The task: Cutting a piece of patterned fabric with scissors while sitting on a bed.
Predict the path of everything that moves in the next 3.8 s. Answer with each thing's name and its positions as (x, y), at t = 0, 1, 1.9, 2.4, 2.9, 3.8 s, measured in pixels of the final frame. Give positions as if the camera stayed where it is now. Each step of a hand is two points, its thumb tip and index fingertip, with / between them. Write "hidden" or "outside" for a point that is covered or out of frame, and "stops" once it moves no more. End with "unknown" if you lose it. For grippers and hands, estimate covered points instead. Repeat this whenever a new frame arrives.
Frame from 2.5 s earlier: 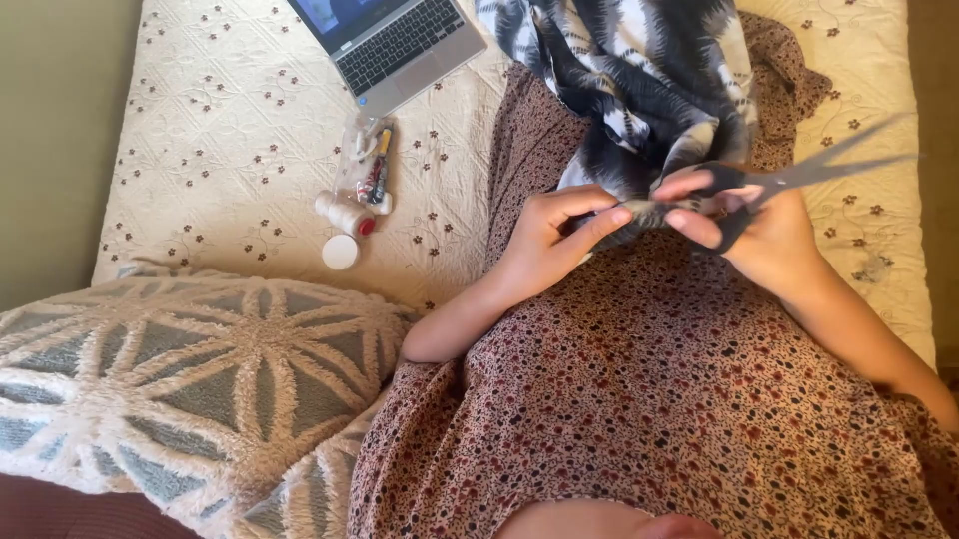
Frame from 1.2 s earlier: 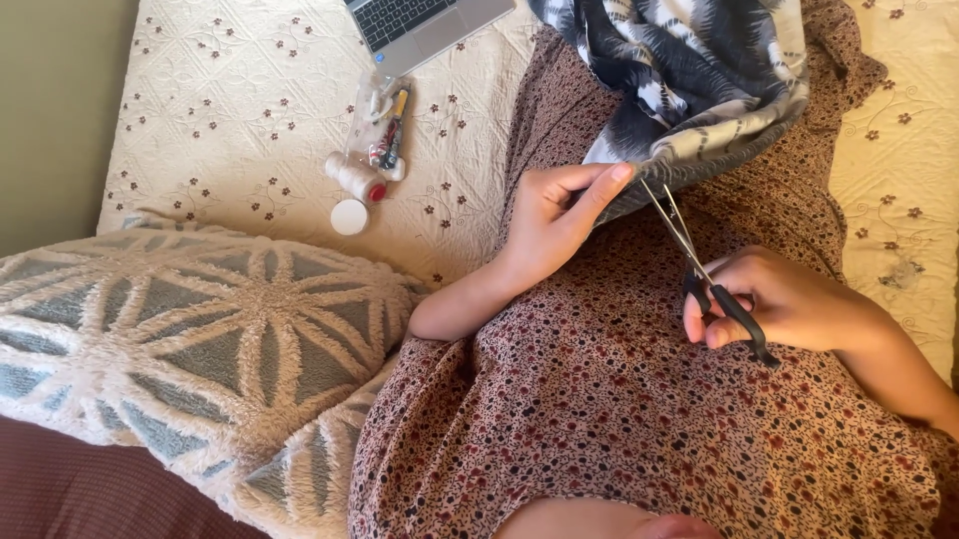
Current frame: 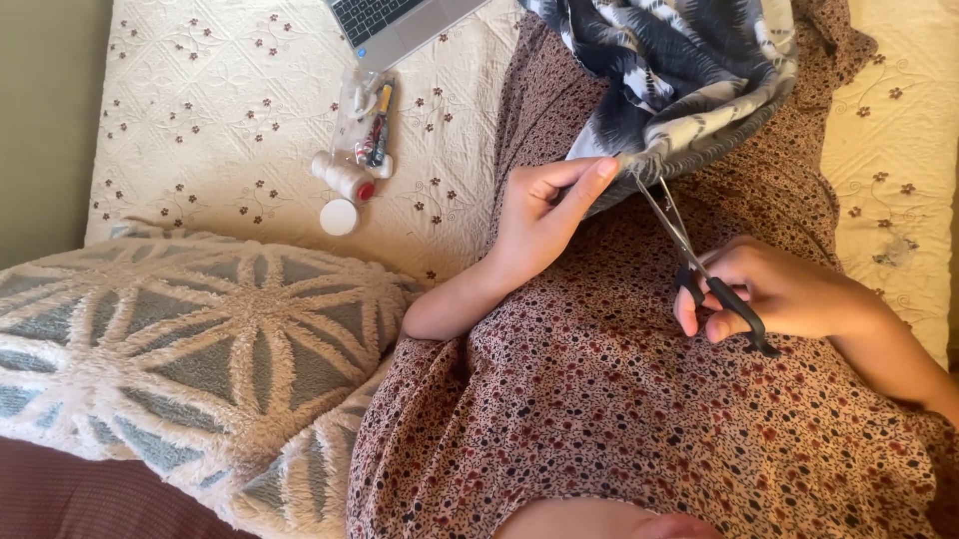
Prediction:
black-handled scissors: (691, 256) (714, 251) (691, 252) (701, 249) (690, 251) (828, 228)
black and white patterned fabric: (674, 75) (674, 82) (679, 82) (680, 82) (679, 84) (680, 94)
left hand: (608, 173)/(627, 160) (614, 182)/(638, 170) (610, 178)/(633, 164) (604, 176)/(627, 170) (603, 175)/(625, 184) (620, 191)/(640, 186)
right hand: (691, 337)/(689, 334) (730, 355)/(696, 332) (703, 336)/(685, 331) (705, 344)/(689, 325) (693, 341)/(686, 329) (782, 327)/(719, 289)

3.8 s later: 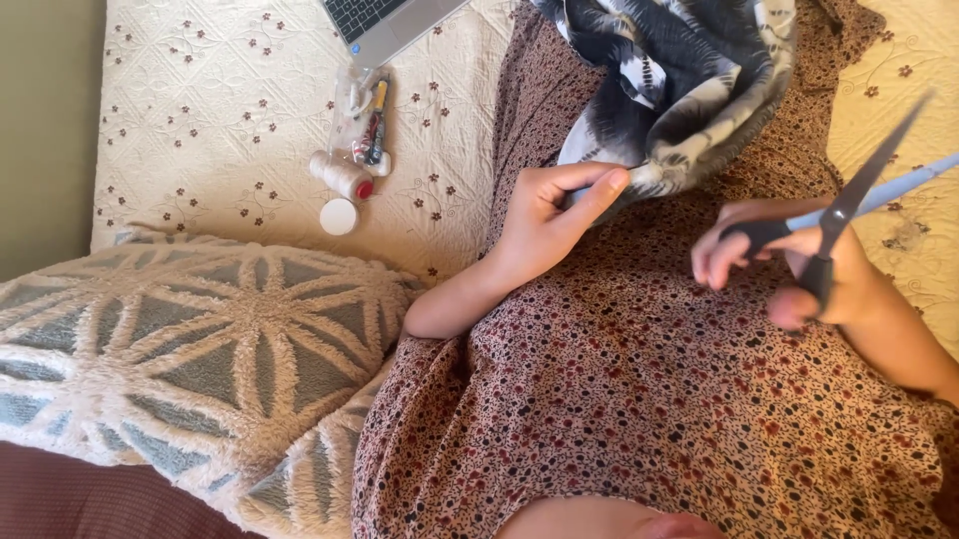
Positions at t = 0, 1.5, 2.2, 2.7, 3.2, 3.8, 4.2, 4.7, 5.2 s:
black-handled scissors: (833, 219) (781, 201) (861, 198) (896, 152) (904, 168) (714, 250) (686, 251) (684, 251) (672, 236)
black and white patterned fabric: (677, 82) (673, 63) (679, 61) (673, 64) (678, 76) (654, 75) (646, 76) (647, 80) (650, 88)
left hand: (618, 185)/(639, 179) (660, 227)/(634, 231) (631, 202)/(657, 193) (625, 211)/(675, 192) (635, 217)/(659, 204) (601, 166)/(632, 150) (599, 165)/(625, 143) (596, 165)/(609, 160) (613, 181)/(614, 187)
right hand: (787, 321)/(722, 283) (699, 217)/(706, 200) (739, 187)/(742, 179) (738, 165)/(747, 152) (755, 155)/(764, 149) (714, 357)/(698, 339) (683, 340)/(687, 337) (680, 339)/(686, 339) (656, 312)/(656, 307)

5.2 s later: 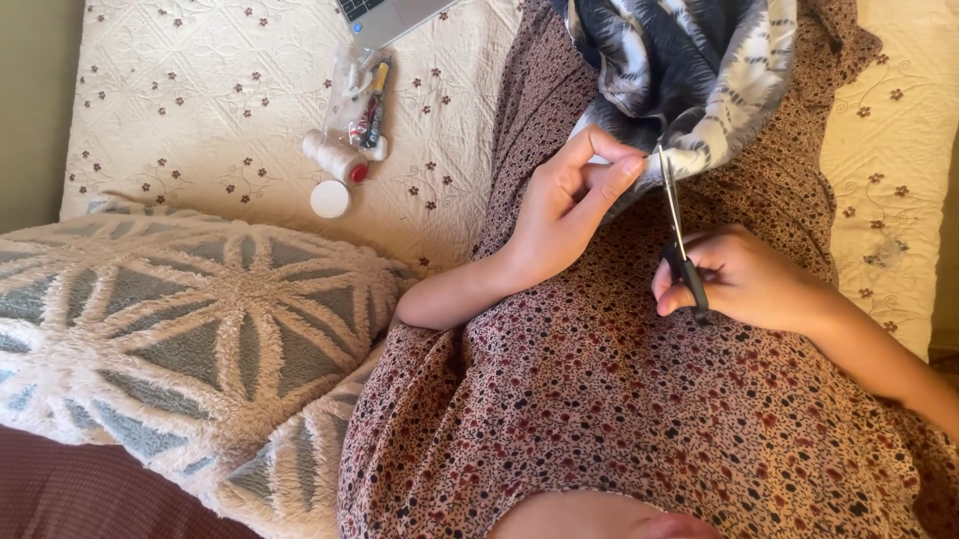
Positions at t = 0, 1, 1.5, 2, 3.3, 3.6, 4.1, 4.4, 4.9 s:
black-handled scissors: (677, 234) (689, 246) (686, 245) (708, 245) (706, 250) (698, 244) (695, 243) (698, 241) (704, 245)
left hand: (634, 170)/(634, 176) (616, 162)/(626, 158) (615, 164)/(626, 158) (624, 166)/(633, 164) (633, 176)/(637, 177) (617, 165)/(623, 165) (614, 164)/(620, 164) (627, 176)/(637, 171) (613, 162)/(620, 166)
right hand: (658, 308)/(658, 303) (678, 338)/(683, 328) (679, 337)/(684, 329) (683, 342)/(682, 318) (679, 344)/(670, 300) (686, 345)/(680, 319) (685, 334)/(684, 321) (683, 328)/(680, 315) (692, 341)/(683, 323)

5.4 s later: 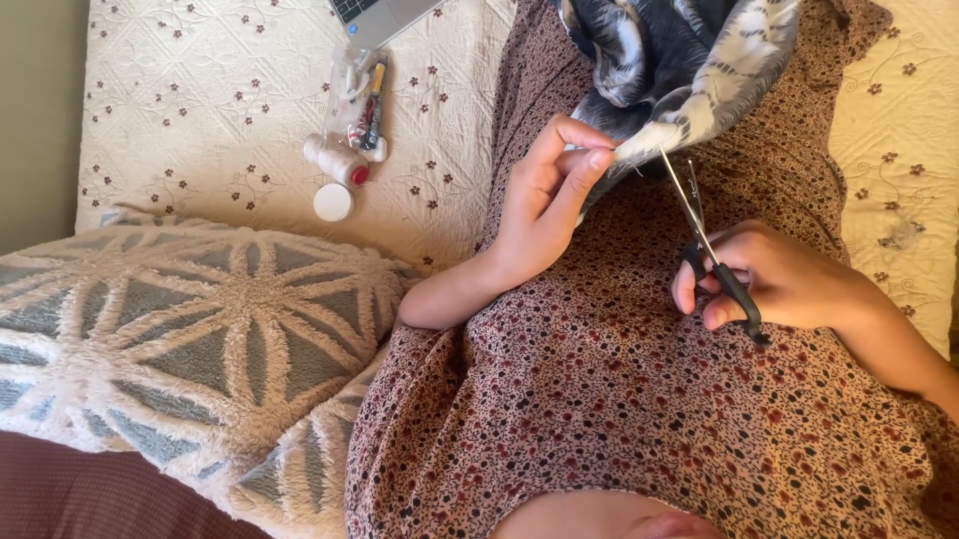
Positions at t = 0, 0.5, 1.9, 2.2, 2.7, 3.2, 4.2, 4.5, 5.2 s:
black-handled scissors: (701, 234) (711, 233) (710, 237) (720, 231) (885, 119) (739, 198) outside outside outside
black and white patterned fabric: (674, 72) (673, 79) (675, 73) (675, 80) (678, 83) (704, 47) (759, 46) (737, 86) (668, 81)
left hand: (603, 156)/(612, 158) (622, 170)/(627, 170) (600, 158)/(608, 161) (619, 174)/(626, 177) (645, 209)/(651, 213) (646, 219)/(647, 222) (631, 225)/(640, 226) (580, 237)/(593, 250) (624, 216)/(635, 204)
right hand: (690, 325)/(687, 315) (713, 330)/(676, 302) (724, 324)/(696, 325) (717, 321)/(680, 303) (730, 182)/(696, 162) (735, 217)/(713, 207) outside (958, 261)/(955, 271) (859, 124)/(854, 121)

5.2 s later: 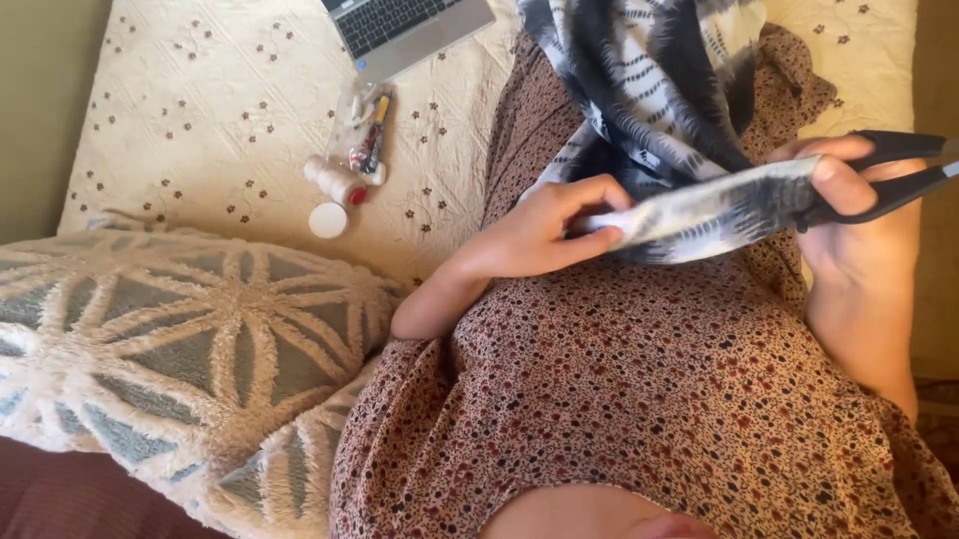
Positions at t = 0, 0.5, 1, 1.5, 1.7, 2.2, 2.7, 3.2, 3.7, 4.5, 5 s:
black-handled scissors: (922, 177) (873, 184) (672, 261) (670, 264) (670, 263) (670, 262) (669, 254) (669, 257) (684, 262) (676, 257) (688, 255)
black and white patterned fabric: (659, 120) (641, 120) (630, 123) (622, 128) (626, 128) (631, 130) (636, 132) (633, 134) (634, 132) stops
left hand: (620, 234)/(630, 224) (613, 217)/(640, 216) (592, 188)/(622, 191) (593, 192)/(621, 204) (594, 188)/(624, 194) (601, 195)/(631, 197) (623, 212)/(639, 232) (621, 211)/(648, 205) (616, 203)/(643, 205) (597, 183)/(625, 172) (612, 194)/(622, 217)
right hand: (818, 165)/(814, 163) (813, 196)/(792, 199) (668, 347)/(680, 348) (665, 345)/(679, 350) (664, 345)/(680, 349) (659, 342)/(676, 342) (649, 326)/(667, 339) (663, 342)/(683, 349) (674, 350)/(690, 353) (686, 331)/(694, 349) (672, 337)/(691, 341)

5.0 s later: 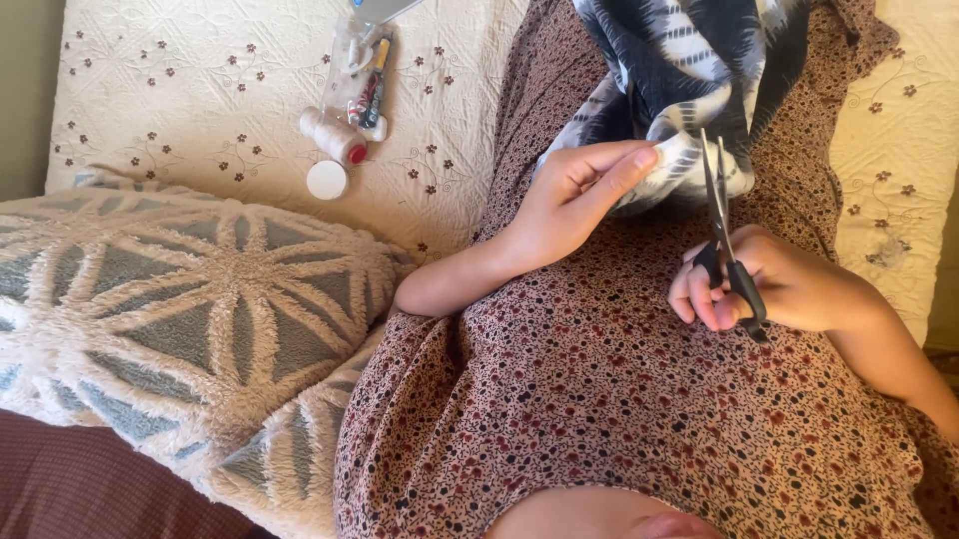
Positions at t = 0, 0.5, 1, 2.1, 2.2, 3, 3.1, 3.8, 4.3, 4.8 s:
black-handled scissors: (722, 232) (706, 237) (705, 232) (717, 230) (734, 235) (740, 234) (743, 232) (706, 245) (780, 230) (712, 244)
left hand: (644, 164)/(653, 189) (625, 150)/(656, 135) (642, 164)/(670, 170) (645, 170)/(675, 164) (642, 169)/(672, 158) (644, 176)/(669, 160) (642, 175)/(665, 159) (632, 163)/(648, 138) (645, 178)/(663, 156) (630, 160)/(650, 131)
right hand: (699, 323)/(718, 326) (714, 320)/(718, 334) (700, 318)/(714, 327) (706, 324)/(713, 326) (714, 336)/(714, 325) (749, 332)/(720, 327) (741, 334)/(723, 329) (712, 328)/(718, 336) (780, 330)/(729, 325) (710, 328)/(719, 337)

